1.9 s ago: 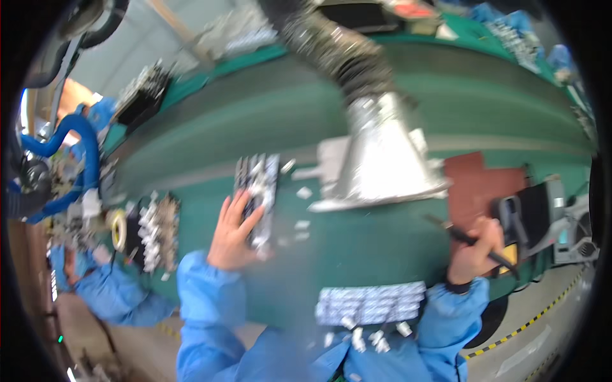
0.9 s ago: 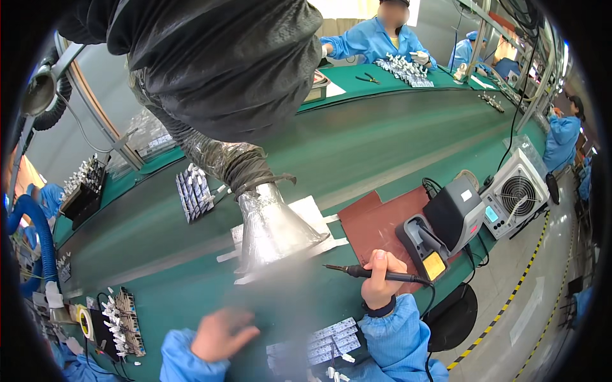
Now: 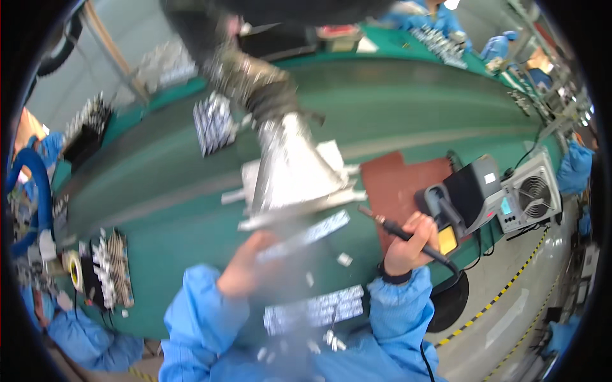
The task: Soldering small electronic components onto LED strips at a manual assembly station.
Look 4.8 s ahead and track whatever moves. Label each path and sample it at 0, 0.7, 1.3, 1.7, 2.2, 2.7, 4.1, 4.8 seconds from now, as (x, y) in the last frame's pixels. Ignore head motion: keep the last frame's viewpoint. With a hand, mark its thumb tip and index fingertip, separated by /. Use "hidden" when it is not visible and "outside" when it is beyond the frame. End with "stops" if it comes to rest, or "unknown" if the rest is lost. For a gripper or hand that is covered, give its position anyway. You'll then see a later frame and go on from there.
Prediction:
black soldering iron: (407, 237) (337, 275) (335, 274) (359, 260) (366, 253) (362, 252) (377, 239) (376, 239)
LED strip with white connectors: (304, 238) (291, 233) (292, 232) (293, 232) (294, 231) (295, 231) (286, 235) (286, 237)
left hand: (279, 261)/(279, 240) (287, 257)/(291, 237) (286, 256)/(291, 236) (285, 256)/(293, 236) (283, 256)/(290, 236) (284, 259)/(289, 238) (268, 262)/(271, 243) (267, 262)/(270, 243)
right hand: (427, 216)/(413, 235) (335, 260)/(340, 270) (332, 257)/(339, 269) (372, 244)/(365, 254) (373, 232)/(367, 244) (369, 230)/(365, 245) (384, 216)/(375, 231) (385, 216)/(376, 232)

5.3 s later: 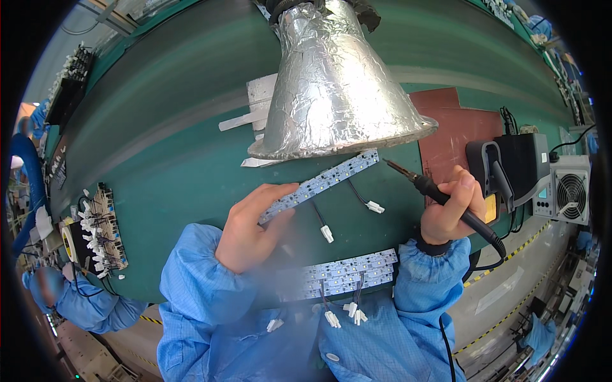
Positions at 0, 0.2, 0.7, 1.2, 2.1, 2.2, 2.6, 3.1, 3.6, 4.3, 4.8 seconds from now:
black soldering iron: (445, 200) (456, 203) (455, 216) (458, 212) (454, 205) (453, 206) (449, 206) (448, 213) (420, 252) (378, 268) (378, 266)
LED strip with white connectors: (318, 183) (321, 187) (199, 179) stops
LED strip with white connectors: (337, 265) (337, 265) (337, 265) (336, 268) (327, 199) (329, 199) (330, 200) (331, 203) (345, 189) (340, 196) (342, 196)
left hand: (290, 214)/(294, 188) (281, 221)/(285, 192) (205, 229)/(194, 204) (306, 286)/(309, 268) (301, 227)/(301, 201) (302, 227)/(303, 201) (303, 229)/(304, 203) (302, 231)/(304, 205) (310, 222)/(315, 196) (313, 229)/(318, 201) (314, 228)/(319, 202)
right hand: (465, 175)/(443, 190) (482, 179)/(459, 196) (464, 184)/(443, 194) (472, 182)/(448, 189) (477, 184)/(452, 192) (476, 185)/(451, 196) (469, 184)/(447, 192) (471, 189)/(447, 202) (446, 239)/(427, 241) (384, 254)/(387, 260) (383, 253)/(387, 259)

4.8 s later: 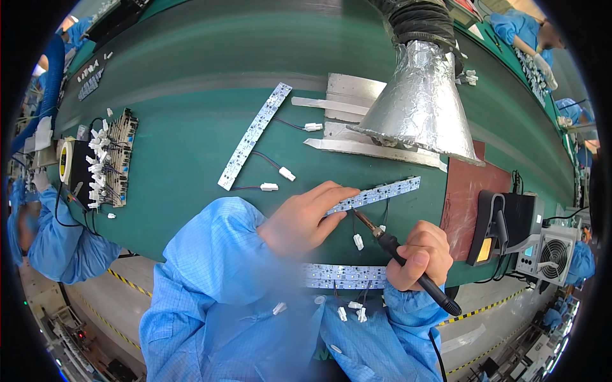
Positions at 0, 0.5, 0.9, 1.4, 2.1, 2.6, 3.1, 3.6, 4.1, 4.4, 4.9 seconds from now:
black soldering iron: (404, 258) (443, 245) (437, 241) (436, 240) (463, 232) (460, 227) (459, 227) (471, 226) (470, 227) stops
LED strip with white connectors: (372, 196) (371, 196) (370, 195) (370, 194) (370, 194) (372, 192) (372, 191) (369, 190) (248, 159) (236, 127) (244, 130)
left hand: (340, 217)/(354, 194) (340, 217)/(353, 193) (337, 216)/(350, 192) (336, 216)/(350, 191) (336, 215)/(348, 191) (335, 214)/(347, 190) (334, 214)/(347, 191) (332, 214)/(344, 188) (216, 198)/(213, 170) (223, 162)/(223, 141) (252, 198)/(250, 171)
right hand: (414, 245)/(409, 254) (463, 231)/(445, 240) (459, 227)/(440, 234) (457, 225)/(438, 234) (487, 219)/(465, 223) (480, 208)/(458, 214) (479, 208)/(458, 216) (497, 213)/(474, 224) (494, 214)/(475, 229) (492, 211)/(473, 226) (490, 215)/(469, 227)

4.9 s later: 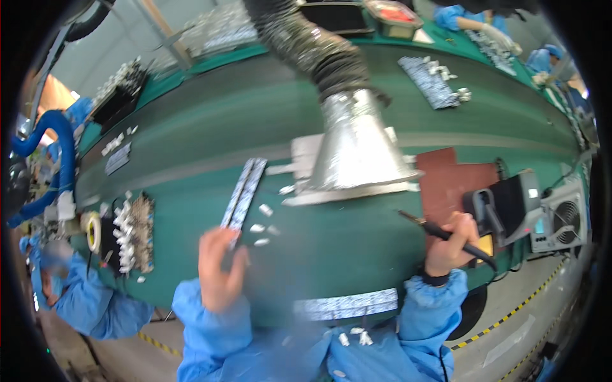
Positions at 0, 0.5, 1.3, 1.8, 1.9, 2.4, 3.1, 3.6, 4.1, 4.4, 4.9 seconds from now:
black soldering iron: (449, 237) (441, 242) (388, 279) (373, 281) (373, 282) (372, 282) (407, 260) (405, 259) (439, 245) (436, 239) (434, 236)
LED strip with white connectors: (345, 302) (348, 305) (343, 236) (342, 235) stops
left hand: (248, 255)/(241, 235) (320, 318)/(322, 301) (317, 255)/(322, 234) stops
right hand: (467, 215)/(451, 233) (457, 217)/(440, 233) (399, 263)/(395, 272) (373, 268)/(379, 278) (372, 267)/(378, 278) (372, 268)/(376, 278) (418, 240)/(410, 252) (415, 239)/(408, 252) (456, 225)/(440, 239) (451, 214)/(437, 232) (446, 212)/(432, 228)

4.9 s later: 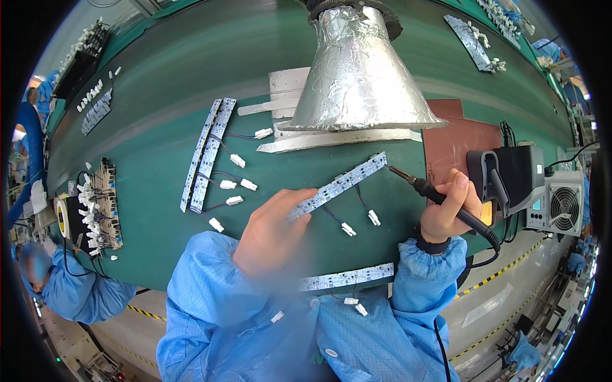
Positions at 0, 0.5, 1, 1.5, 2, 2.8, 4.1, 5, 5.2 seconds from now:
black soldering iron: (444, 201) (444, 200) (463, 199) (459, 200) (455, 202) (460, 211) (374, 249) (410, 225) (410, 224)
LED strip with white connectors: (338, 185) (332, 189) (326, 192) (178, 150) (192, 147) stops
LED strip with white connectors: (339, 279) (339, 279) (339, 279) (339, 279) (339, 279) (340, 204) (335, 182) stops
right hand: (461, 176)/(441, 190) (462, 175)/(440, 188) (487, 178)/(467, 197) (481, 180)/(462, 197) (479, 182)/(457, 198) (488, 192)/(464, 209) (379, 235)/(382, 243) (431, 206)/(414, 218) (430, 205)/(415, 216)

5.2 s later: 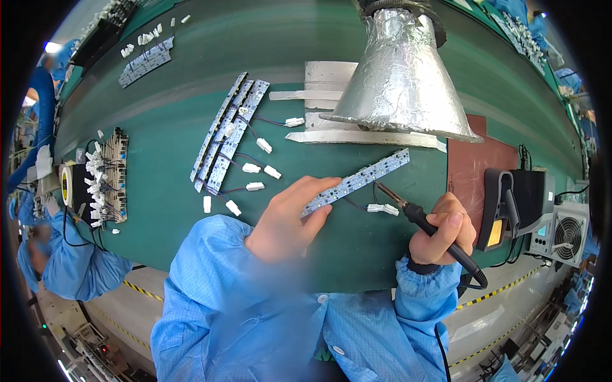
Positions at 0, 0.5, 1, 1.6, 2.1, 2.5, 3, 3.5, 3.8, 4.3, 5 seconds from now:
black soldering iron: (431, 230) (432, 227) (431, 227) (454, 212) (453, 209) (453, 209) (466, 209) (468, 213) (465, 211) stops
LED strip with white connectors: (356, 180) (355, 181) (354, 180) (352, 179) (352, 179) (352, 179) (348, 179) (229, 167) (200, 129) (211, 126) (211, 126)
right hand: (453, 213)/(435, 223) (454, 209)/(435, 220) (453, 207)/(433, 217) (479, 193)/(455, 207) (477, 188)/(454, 187) (477, 188)/(456, 185) (493, 192)/(467, 204) (493, 197)/(474, 214) (489, 193)/(469, 210) stops

